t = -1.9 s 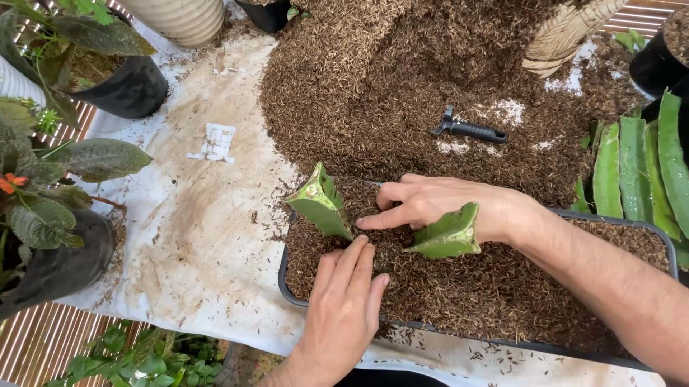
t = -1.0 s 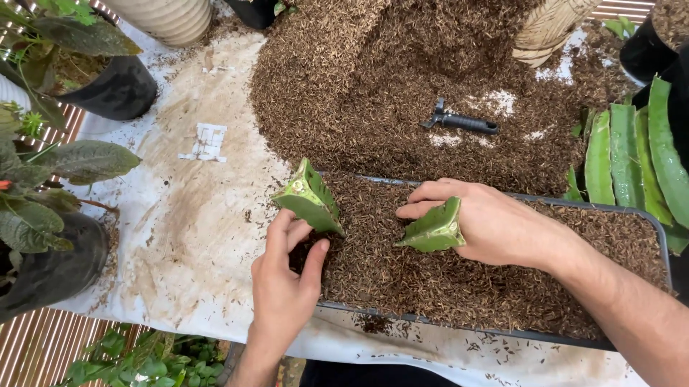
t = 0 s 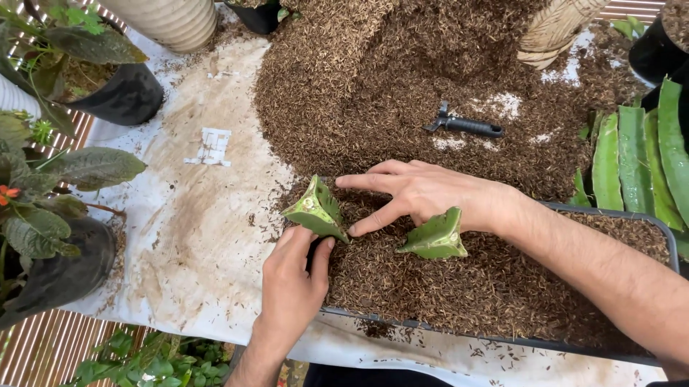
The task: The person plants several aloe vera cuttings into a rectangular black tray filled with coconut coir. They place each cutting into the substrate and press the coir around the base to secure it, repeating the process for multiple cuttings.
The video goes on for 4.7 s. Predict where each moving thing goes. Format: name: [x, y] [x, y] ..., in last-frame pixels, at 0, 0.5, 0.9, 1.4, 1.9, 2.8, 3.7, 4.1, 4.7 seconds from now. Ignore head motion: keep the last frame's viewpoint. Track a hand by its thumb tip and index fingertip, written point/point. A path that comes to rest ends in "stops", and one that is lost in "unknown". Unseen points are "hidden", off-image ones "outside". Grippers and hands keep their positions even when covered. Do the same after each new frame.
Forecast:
left hand: [327, 240]/[329, 233] [316, 257]/[299, 238] [388, 275]/[388, 240] [397, 264]/[395, 242] [401, 258]/[398, 242] [388, 264]/[386, 250] [395, 281]/[383, 247] [395, 267]/[387, 245] [405, 260]/[391, 224]
right hand: [414, 225]/[348, 236] [410, 245]/[363, 238] [419, 245]/[379, 215] [433, 259]/[426, 251] [423, 279]/[420, 244] [410, 294]/[407, 257] [409, 283]/[402, 264] [409, 275]/[404, 265] [416, 287]/[423, 229]

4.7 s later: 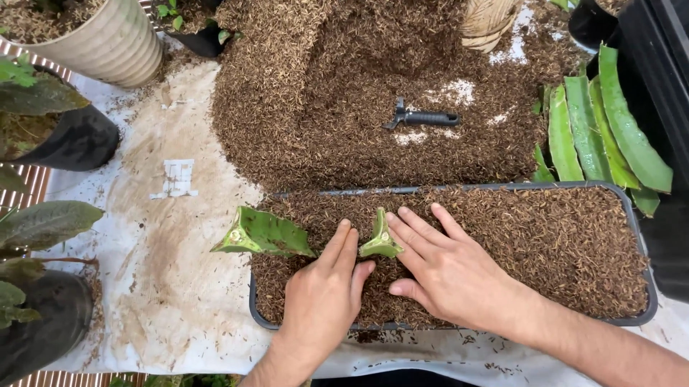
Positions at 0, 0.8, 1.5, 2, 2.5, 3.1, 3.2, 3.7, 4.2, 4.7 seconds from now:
rectangular black planter tray: [452, 256] [452, 256] [452, 256] [452, 256] [452, 256] [452, 256] [452, 256] [446, 256] [436, 257] [382, 253]
left hand: [374, 265]/[356, 232] [379, 268]/[348, 220] [363, 267]/[357, 250] [363, 290]/[352, 256] [346, 280]/[348, 260] [353, 273]/[350, 257] [356, 280]/[353, 265] [491, 329]/[450, 252] [468, 307]/[435, 237] [408, 285]/[371, 228]
right hand: [388, 291]/[386, 231] [379, 287]/[355, 221] [399, 285]/[393, 262] [375, 301]/[378, 245] [376, 273]/[373, 244] [379, 280]/[377, 248] [404, 269]/[396, 226] [475, 198]/[469, 184] [464, 190]/[467, 187] [411, 188]/[418, 191]

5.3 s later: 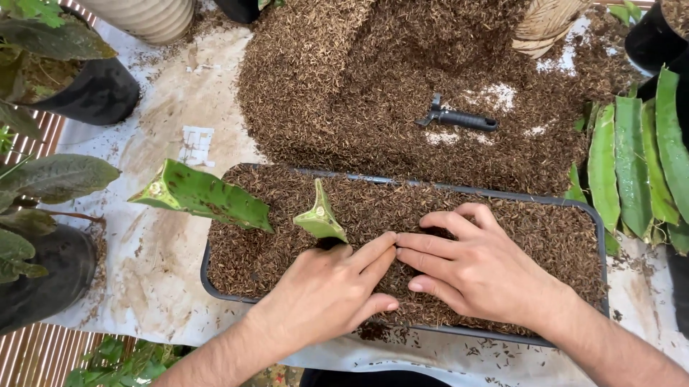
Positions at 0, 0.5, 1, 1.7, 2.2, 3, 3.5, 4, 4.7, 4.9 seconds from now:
left hand: [395, 305]/[387, 250] [399, 308]/[394, 244] [396, 306]/[391, 248] [400, 304]/[383, 244] [398, 299]/[362, 266] [406, 311]/[373, 259] [410, 317]/[376, 253] [408, 318]/[375, 249] [411, 321]/[376, 250] [416, 321]/[376, 254]
right hand: [409, 287]/[400, 254] [406, 286]/[403, 253] [404, 297]/[404, 252] [403, 311]/[399, 253] [408, 300]/[409, 258] [405, 303]/[406, 252] [391, 285]/[421, 264] [387, 296]/[411, 261] [386, 294]/[404, 251] [385, 289]/[419, 262]

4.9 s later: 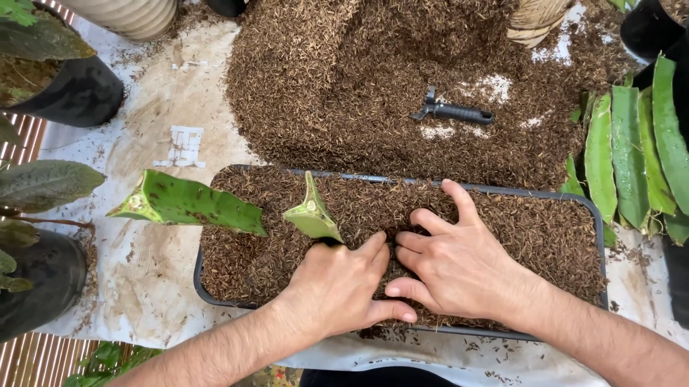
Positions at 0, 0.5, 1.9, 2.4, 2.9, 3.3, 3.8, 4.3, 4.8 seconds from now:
left hand: [417, 321]/[375, 253] [413, 319]/[375, 250] [419, 315]/[374, 257] [413, 313]/[365, 268] [416, 318]/[369, 261] [411, 320]/[366, 260] [415, 315]/[364, 265] [410, 310]/[374, 247] [425, 285]/[401, 276]
right hand: [385, 291]/[419, 261] [387, 301]/[399, 247] [379, 293]/[402, 248] [396, 290]/[404, 248] [380, 287]/[401, 249] [391, 284]/[420, 261] [382, 281]/[401, 251] [397, 277]/[402, 257] [475, 257]/[466, 243]

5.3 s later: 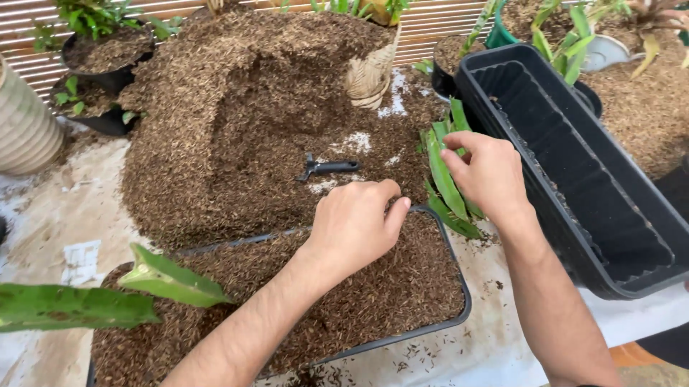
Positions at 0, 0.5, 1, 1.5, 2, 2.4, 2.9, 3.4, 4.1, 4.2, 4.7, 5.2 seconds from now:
long green three-ribbed cutting: [461, 120] [467, 142] [442, 113] [358, 150] [301, 237] [280, 275] [253, 296] [283, 271] [278, 295] [280, 294] [273, 291] [279, 308]
left hand: [402, 202]/[396, 199] [443, 163]/[433, 171] [439, 123]/[433, 126] [334, 197]/[353, 183] [250, 260]/[249, 205] [258, 286]/[258, 240] [251, 304]/[250, 269] [266, 301]/[234, 243] [303, 312]/[271, 266] [281, 299]/[260, 258] [269, 293]/[269, 255] [260, 298]/[271, 259]
right hand: [441, 154]/[443, 144] [467, 168]/[481, 145] [429, 152]/[452, 123] [362, 183]/[372, 144] [274, 260]/[279, 234] [286, 281]/[289, 241] [267, 283]/[257, 261] [311, 270]/[269, 244] [275, 294]/[264, 264] [273, 293]/[260, 265] [338, 263]/[326, 219] [304, 299]/[289, 236]

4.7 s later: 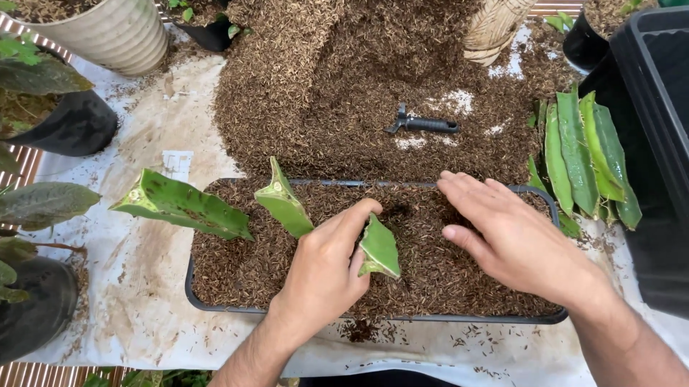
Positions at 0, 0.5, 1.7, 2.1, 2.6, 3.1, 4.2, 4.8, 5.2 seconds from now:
long green three-ribbed cutting: [379, 247] [388, 268] [391, 257] [397, 245] stops
left hand: [365, 247]/[378, 208] [360, 250]/[383, 213] [365, 242]/[380, 206] [374, 238]/[379, 206] [370, 237]/[377, 211] [374, 238]/[379, 208] [379, 241]/[381, 211] [376, 240]/[381, 206] [372, 238]/[382, 209]
right hand: [445, 233]/[436, 182] [398, 261]/[391, 192] [411, 267]/[388, 215] [420, 299]/[409, 274] [421, 293]/[385, 273] [400, 281]/[372, 275] [428, 271]/[412, 248] [409, 291]/[392, 274] [407, 304]/[366, 276]

